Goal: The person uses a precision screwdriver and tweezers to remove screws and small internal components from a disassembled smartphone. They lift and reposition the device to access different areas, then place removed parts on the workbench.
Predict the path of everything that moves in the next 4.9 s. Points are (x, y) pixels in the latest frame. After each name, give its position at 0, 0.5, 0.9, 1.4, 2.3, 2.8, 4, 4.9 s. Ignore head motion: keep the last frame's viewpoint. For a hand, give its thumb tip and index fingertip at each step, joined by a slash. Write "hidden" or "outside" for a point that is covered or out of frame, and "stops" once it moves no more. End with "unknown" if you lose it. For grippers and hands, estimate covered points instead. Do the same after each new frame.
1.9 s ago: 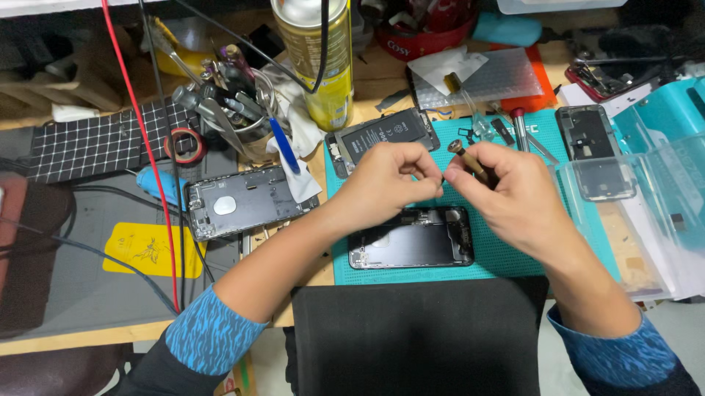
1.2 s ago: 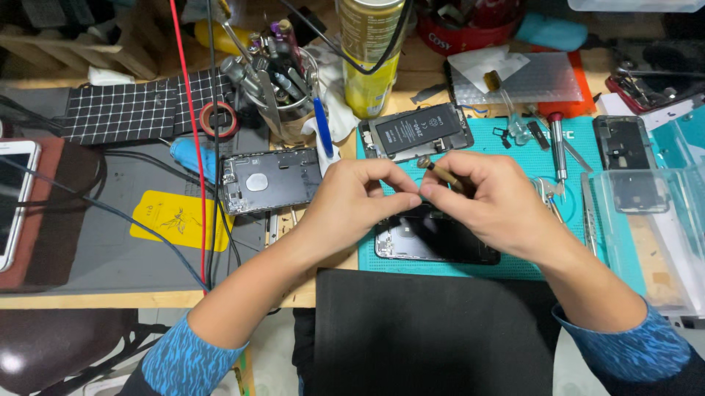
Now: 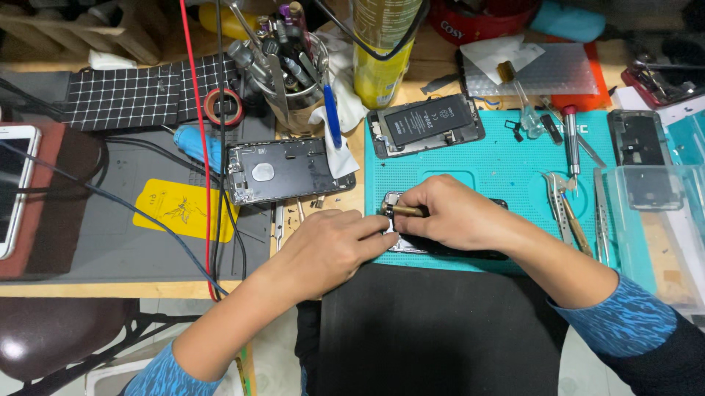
brass precision screwdriver: (404, 210) (394, 216) (391, 217) (442, 159) (412, 232) (410, 231) hidden (538, 162)
left hand: (370, 250)/(388, 238) (364, 258)/(380, 243) (361, 260)/(379, 245) (354, 263)/(377, 247) (366, 249)/(377, 236) (363, 250)/(374, 238) (367, 237)/(380, 223) (453, 187)/(448, 186)
right hand: (397, 226)/(401, 223) (388, 232)/(392, 231) (385, 232)/(393, 231) (432, 170)/(426, 188) (402, 244)/(409, 248) (399, 242)/(409, 250) (429, 209)/(424, 225) (513, 173)/(517, 167)

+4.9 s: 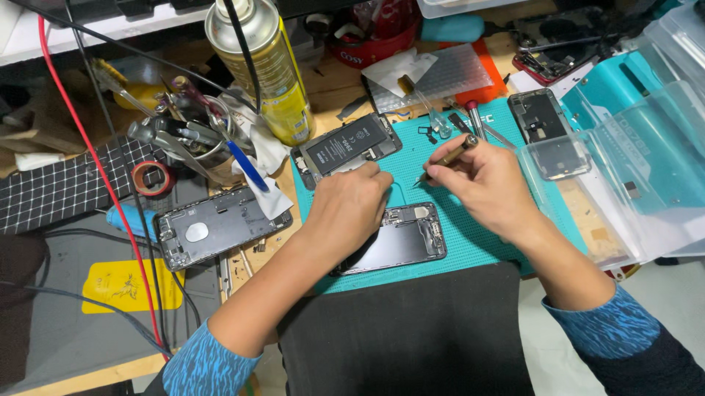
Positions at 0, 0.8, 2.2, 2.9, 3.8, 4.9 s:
brass precision screwdriver: (451, 155) (454, 154) (458, 178) (460, 178) (462, 180) (460, 197)
left hand: (383, 194)/(378, 193) (371, 198)/(368, 187) (377, 247)/(368, 238) (374, 247)/(366, 238) (368, 247)/(365, 239) (367, 246)/(368, 235)
right hand: (432, 169)/(434, 163) (436, 166)/(438, 157) (444, 181)/(444, 179) (446, 182)/(445, 181) (445, 189)/(447, 189) (443, 214)/(451, 196)

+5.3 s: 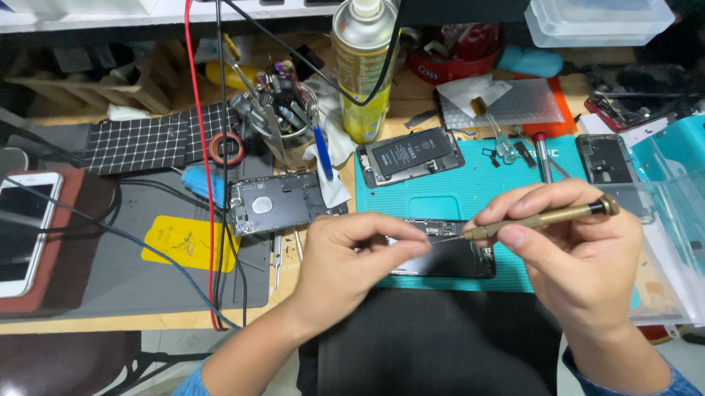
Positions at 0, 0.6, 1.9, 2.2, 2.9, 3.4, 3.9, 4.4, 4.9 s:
brass precision screwdriver: (531, 222) (409, 233) (384, 243) (385, 241) (380, 242) (380, 241) (455, 237) (452, 247) (450, 250)
opened smartphone chassis with internal components: (435, 249) (426, 247) stops
left hand: (418, 247)/(420, 238) (367, 290)/(363, 282) (359, 285)/(354, 279) (359, 284)/(354, 278) (359, 278)/(351, 274) (358, 279)/(350, 274) (373, 256)/(374, 250) (380, 258)/(379, 251) (381, 259)/(378, 250)
right hand: (506, 231)/(519, 217) (404, 245)/(405, 199) (380, 256)/(364, 214) (385, 253)/(364, 213) (386, 249)/(360, 214) (386, 252)/(361, 213) (453, 250)/(484, 188) (451, 260)/(481, 205) (446, 264)/(471, 212)

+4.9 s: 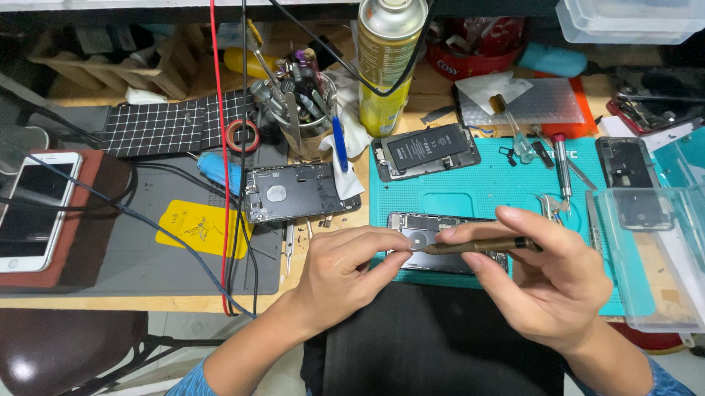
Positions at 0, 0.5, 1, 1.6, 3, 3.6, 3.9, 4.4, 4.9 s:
brass precision screwdriver: (478, 245) (476, 247) (476, 248) (445, 243) (427, 254) (427, 254) (425, 255) stops
left hand: (406, 253)/(403, 244) (405, 255)/(402, 247) (404, 256)/(401, 248) (390, 247)/(387, 243) (360, 285)/(390, 263) stops
right hand: (473, 260)/(502, 206) (470, 262)/(498, 210) (469, 264)/(497, 212) (453, 256)/(449, 239) (419, 259)/(415, 248) (419, 260)/(415, 248) (416, 260)/(412, 248) (412, 263)/(412, 245) (409, 255)/(412, 245)

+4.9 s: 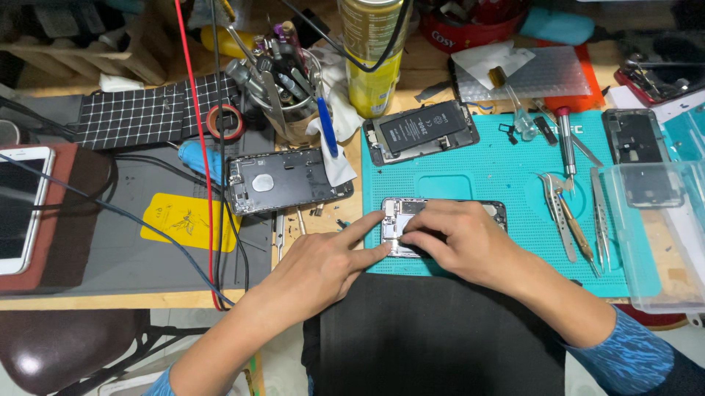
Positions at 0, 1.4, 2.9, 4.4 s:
brass precision screwdriver: (421, 235) (421, 236) (510, 220) (493, 227)
left hand: (361, 269)/(386, 251) (358, 270)/(385, 251) (436, 234)/(431, 216) (423, 232)/(415, 222)
right hand: (407, 240)/(409, 230) (407, 245)/(407, 233) (490, 230)/(485, 210) (467, 240)/(534, 184)

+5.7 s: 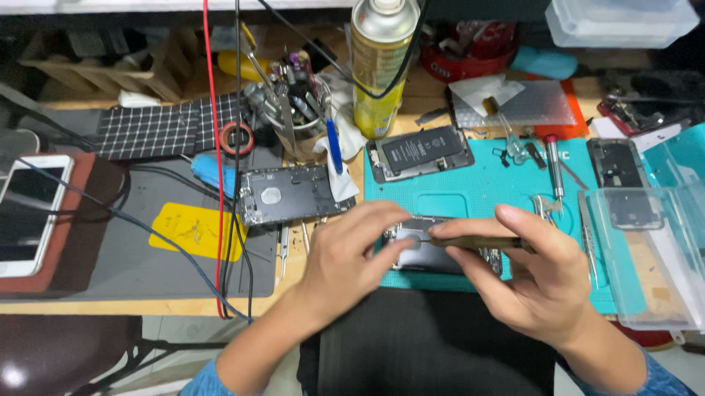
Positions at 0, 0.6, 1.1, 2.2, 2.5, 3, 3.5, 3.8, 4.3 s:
brass precision screwdriver: (478, 242) (410, 250) (408, 252) (403, 251) (394, 256) (418, 232) (410, 236) (401, 236) (401, 240)
left hand: (411, 242)/(404, 216) (390, 247)/(396, 203) (394, 249)/(398, 206) (394, 248)/(397, 205) (389, 247)/(397, 202) (373, 239)/(383, 218) (369, 253)/(382, 246) (370, 254)/(381, 246) (375, 247)/(388, 230)
right hand: (457, 255)/(504, 204) (411, 262)/(405, 222) (409, 266)/(403, 225) (414, 264)/(398, 229) (410, 267)/(388, 243) (419, 243)/(413, 203) (413, 246)/(404, 209) (410, 248)/(396, 211) (406, 249)/(395, 214)

